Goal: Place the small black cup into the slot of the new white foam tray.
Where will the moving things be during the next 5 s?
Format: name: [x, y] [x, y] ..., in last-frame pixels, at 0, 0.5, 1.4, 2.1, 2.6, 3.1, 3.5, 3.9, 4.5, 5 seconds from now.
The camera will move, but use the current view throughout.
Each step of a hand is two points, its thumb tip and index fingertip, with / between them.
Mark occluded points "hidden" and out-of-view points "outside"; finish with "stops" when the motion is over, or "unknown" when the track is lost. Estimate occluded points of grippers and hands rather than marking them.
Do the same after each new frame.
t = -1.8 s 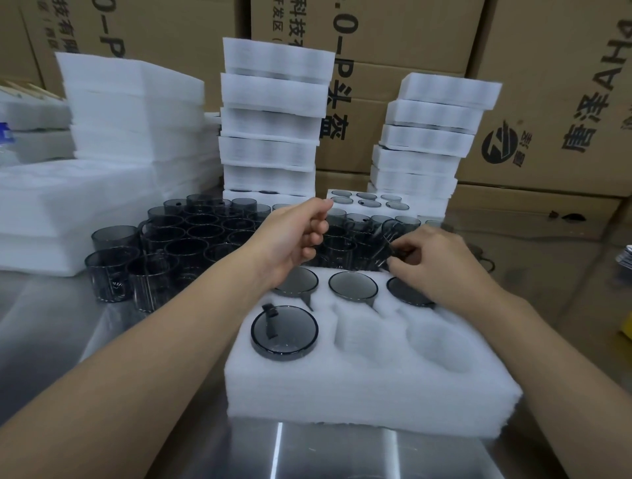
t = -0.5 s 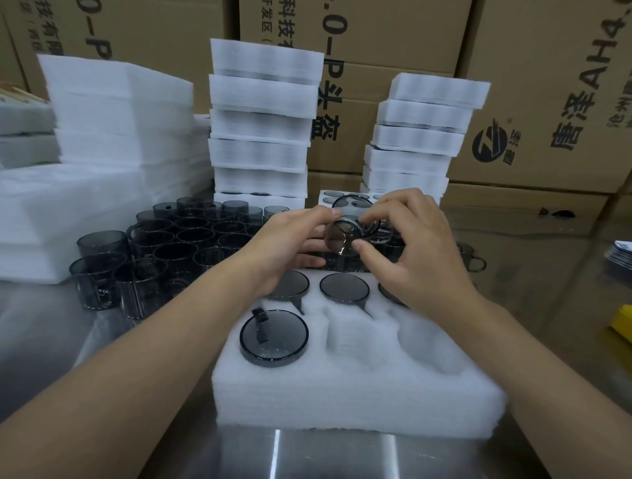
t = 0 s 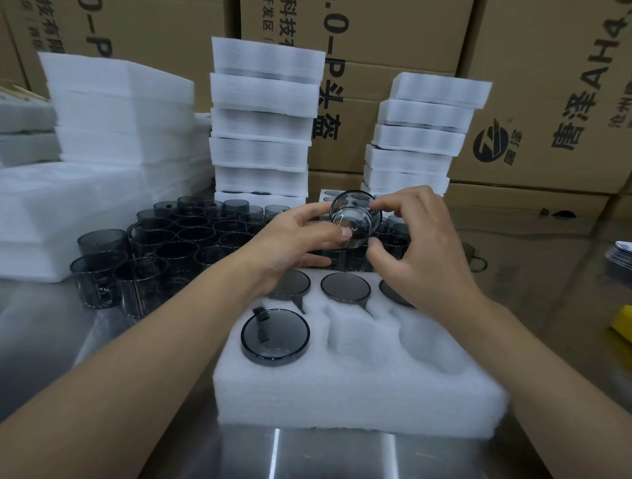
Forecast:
smoky black glass cup: [354, 217] [351, 230] [345, 238] [374, 282] [361, 319] [355, 329] [355, 331] [358, 345] stops
left hand: [350, 230]/[350, 204] [365, 252]/[362, 221] [360, 225]/[353, 239] [320, 191]/[341, 229] [334, 200]/[350, 238] [337, 205]/[351, 241] [338, 204]/[354, 243] [316, 198]/[333, 226] [320, 210]/[331, 225] [281, 243]/[284, 238]
right hand: [375, 236]/[371, 206] [383, 237]/[364, 205] [352, 267]/[342, 206] [393, 285]/[359, 277] [366, 331]/[318, 284] [368, 369]/[325, 309] [336, 259]/[315, 268] [308, 315]/[302, 265] [309, 310]/[310, 261] [325, 283]/[320, 264]

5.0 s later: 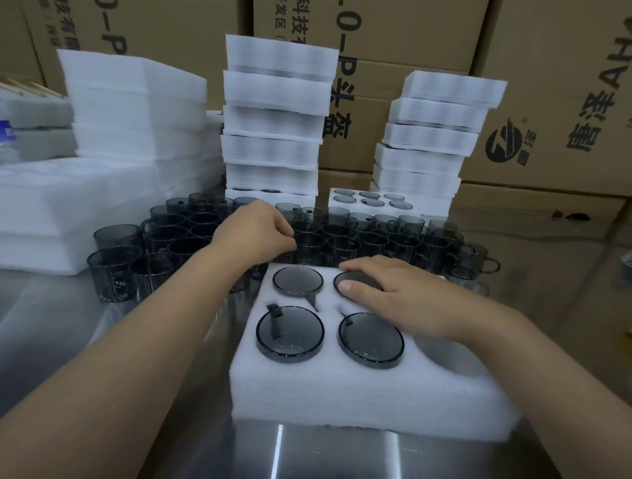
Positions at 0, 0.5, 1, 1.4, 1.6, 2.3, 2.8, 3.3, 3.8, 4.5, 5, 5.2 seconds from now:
smoky black glass cup: [371, 340] [371, 340] [371, 340] [367, 337] [357, 323] stops
smoky black glass cup: hidden hidden hidden [313, 231] [333, 231] [373, 230] [377, 235] [387, 228] [386, 223] [439, 306] [434, 314] [430, 315]
white six-slot foam tray: [371, 355] [371, 355] [371, 355] [370, 352] [359, 336] stops
left hand: [293, 241]/[296, 236] [282, 256]/[285, 253] [276, 245]/[280, 250] [309, 211]/[306, 216] [336, 215]/[335, 215] [368, 239]/[370, 231] [380, 263]/[369, 187] [384, 255]/[370, 190] [386, 224]/[367, 191] [351, 232]/[348, 229] [350, 232]/[348, 232] [351, 234]/[349, 234]
right hand: [338, 282]/[332, 263] [337, 282]/[331, 262] [344, 311]/[331, 264] [345, 322]/[331, 307] [337, 310]/[326, 287] [385, 214]/[386, 224] [396, 242]/[388, 216] [400, 243]/[387, 220] [367, 235]/[372, 203] [447, 310]/[416, 287] [432, 328]/[422, 293] [426, 348]/[416, 293]

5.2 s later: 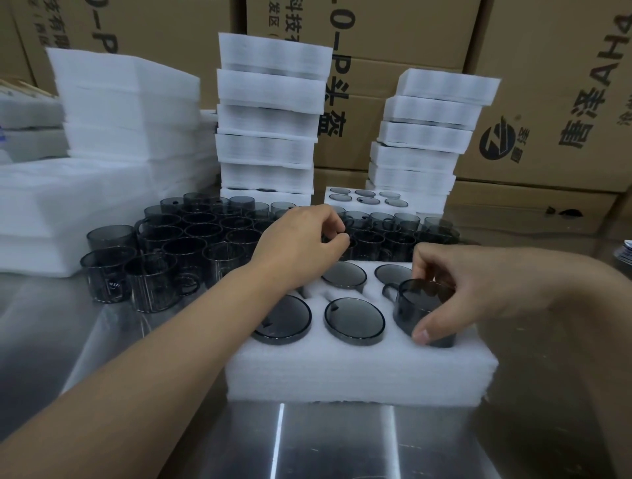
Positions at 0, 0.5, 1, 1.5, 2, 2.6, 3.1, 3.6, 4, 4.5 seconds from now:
smoky black glass cup: [426, 311] [425, 314] [429, 327] [429, 335] [433, 330] stops
left hand: [346, 232]/[344, 232] [346, 233]/[346, 235] [343, 235]/[344, 237] [344, 239]/[342, 240] [348, 254]/[331, 274] [359, 257]/[336, 276] [339, 271]/[318, 265] [340, 275]/[323, 258] [358, 310]/[349, 278] [304, 367]/[353, 301]
right hand: [422, 344]/[412, 289] [425, 348]/[411, 299] [350, 249]/[354, 249] [343, 274]/[351, 251] [350, 265]/[354, 254] [359, 261]/[361, 265] [363, 271]/[370, 266] [359, 279]/[359, 252] [367, 308]/[355, 275] [408, 379]/[362, 311]

